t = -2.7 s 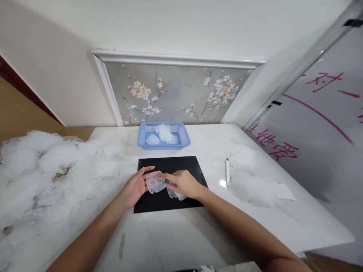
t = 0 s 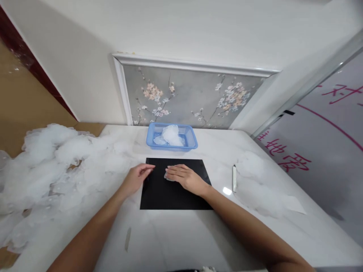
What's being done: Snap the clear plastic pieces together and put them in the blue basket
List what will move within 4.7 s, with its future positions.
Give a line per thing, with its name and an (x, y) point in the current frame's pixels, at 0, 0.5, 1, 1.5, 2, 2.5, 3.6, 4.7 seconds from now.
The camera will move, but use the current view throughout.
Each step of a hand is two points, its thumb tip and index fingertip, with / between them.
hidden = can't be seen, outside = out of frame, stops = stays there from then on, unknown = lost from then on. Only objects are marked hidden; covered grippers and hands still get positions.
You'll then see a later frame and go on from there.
bunch of clear plastic pieces: (170, 175) (182, 169) (182, 169) (178, 164) (182, 167) (183, 169) (188, 165) (193, 172)
clear plastic piece: hidden (143, 165) (163, 175) (164, 177) (179, 168) (181, 170) hidden hidden
left hand: (151, 169)/(155, 168) (145, 165)/(143, 163) (157, 180)/(160, 167) (153, 185)/(162, 168) (134, 185)/(146, 168) (116, 187)/(123, 183) (167, 173)/(165, 172) (163, 167)/(162, 162)
right hand: (173, 180)/(163, 181) (189, 158)/(180, 161) (189, 158)/(180, 162) (178, 178)/(170, 163) (185, 161)/(183, 167) (185, 165)/(186, 167) (192, 161)/(192, 158) (187, 166)/(187, 163)

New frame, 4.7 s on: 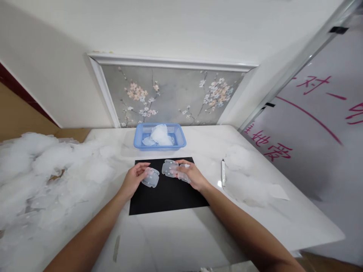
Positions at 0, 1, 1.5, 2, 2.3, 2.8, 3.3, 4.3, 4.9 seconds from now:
bunch of clear plastic pieces: (181, 172) (175, 180) (185, 184) (185, 182) (186, 179) (180, 177) (182, 181) (182, 184) (186, 182)
pair of clear plastic pieces: (150, 178) (155, 176) (168, 177) (169, 175) (170, 173) hidden hidden hidden hidden
left hand: (151, 170)/(150, 165) (150, 173)/(149, 165) (103, 170)/(111, 165) (114, 173)/(113, 173) (149, 173)/(147, 170) (154, 181)/(157, 172) (148, 174)/(149, 176) (144, 181)/(144, 178) (143, 169)/(141, 173)
right hand: (175, 167)/(176, 163) (167, 180)/(163, 171) (172, 173)/(169, 173) (173, 171)/(172, 171) (174, 169)/(173, 167) (173, 168)/(171, 169) (170, 173)/(168, 170) (174, 172)/(171, 173) (178, 173)/(176, 166)

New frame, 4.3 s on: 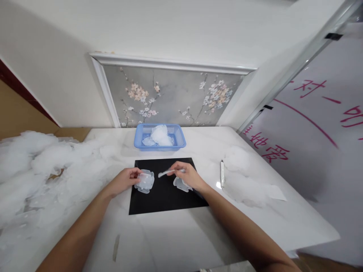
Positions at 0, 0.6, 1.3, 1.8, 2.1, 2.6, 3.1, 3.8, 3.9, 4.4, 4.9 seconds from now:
bunch of clear plastic pieces: (182, 184) (186, 182) (182, 179) (185, 184) (184, 180) (173, 179) (181, 182) (176, 184) (175, 187) (173, 188) (183, 184)
handful of clear plastic pieces: (145, 181) (146, 176) (145, 177) (136, 179) (135, 180) (135, 181) (144, 176) (147, 175) (148, 175) (150, 178) (164, 175)
left hand: (144, 180)/(144, 178) (143, 168)/(141, 172) (139, 169)/(139, 170) (139, 170)/(137, 174) (139, 170)/(136, 174) (140, 169)/(139, 173) (141, 166)/(145, 166) (138, 161)/(149, 164) (138, 161)/(150, 164) (139, 162)/(152, 166) (113, 165)/(113, 161)
right hand: (174, 172)/(171, 172) (178, 173)/(175, 166) (178, 167)/(176, 170) (173, 173)/(170, 169) (176, 168)/(174, 169) (157, 166)/(162, 171) (173, 173)/(169, 167) (164, 174)/(169, 173) (161, 180)/(159, 170) (158, 184)/(152, 174) (168, 170)/(170, 175)

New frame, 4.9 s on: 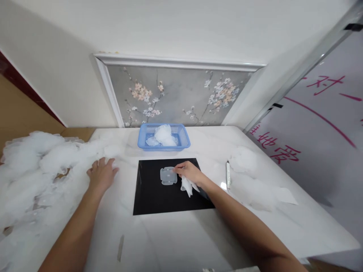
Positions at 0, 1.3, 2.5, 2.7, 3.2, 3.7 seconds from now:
clear plastic piece: hidden (151, 181) (141, 175) (140, 177) (148, 176) (150, 178)
left hand: (118, 165)/(117, 160) (150, 177)/(156, 171) (149, 180)/(147, 173) (141, 187)/(141, 177) (148, 167)/(145, 173) (142, 162)/(151, 167)

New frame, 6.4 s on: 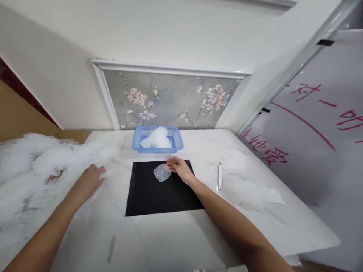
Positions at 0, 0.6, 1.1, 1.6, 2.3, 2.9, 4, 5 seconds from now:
clear plastic piece: (162, 173) (162, 172) (161, 174) (160, 174) (161, 179) (181, 179) (181, 179) (178, 181)
clear plastic piece: hidden (144, 169) (145, 170) (142, 173) (144, 173) (161, 176) (162, 175) (168, 179)
clear plastic piece: hidden (130, 160) (130, 161) (122, 167) (125, 167) (139, 173) (139, 173) (142, 175)
left hand: (102, 177)/(105, 174) (138, 170)/(139, 170) (136, 171)/(140, 167) (124, 166)/(122, 161) (128, 165)/(119, 159) (138, 174)/(138, 163) (136, 177)/(138, 161) (136, 180)/(141, 162)
right hand: (168, 164)/(168, 162) (166, 166)/(168, 162) (165, 169)/(164, 168) (149, 170)/(150, 168) (148, 174)/(151, 171) (166, 173)/(163, 171) (164, 169)/(164, 171) (162, 169)/(162, 171)

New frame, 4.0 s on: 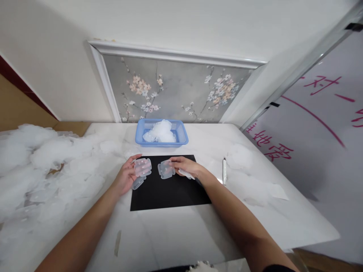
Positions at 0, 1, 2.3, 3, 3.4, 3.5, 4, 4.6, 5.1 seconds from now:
clear plastic piece: (186, 174) (183, 176) (180, 177) (175, 186) (174, 185) (174, 184) (184, 177) stops
clear plastic piece: (142, 167) (146, 170) (163, 167) hidden hidden hidden hidden hidden hidden
clear plastic piece: (138, 181) (138, 181) (141, 178) (146, 173) (150, 173) (150, 173) (163, 169) stops
left hand: (139, 171)/(141, 155) (139, 174)/(144, 156) (142, 171)/(139, 168) (143, 170)/(143, 161) (138, 170)/(142, 160) (133, 166)/(137, 158) (129, 164)/(134, 163) (128, 162)/(127, 160) (136, 160)/(133, 162)
right hand: (168, 164)/(168, 166) (166, 163)/(166, 165) (167, 163)/(165, 160) (161, 177)/(151, 162) (160, 173)/(152, 172) (160, 173)/(153, 173) (165, 163)/(166, 163) stops

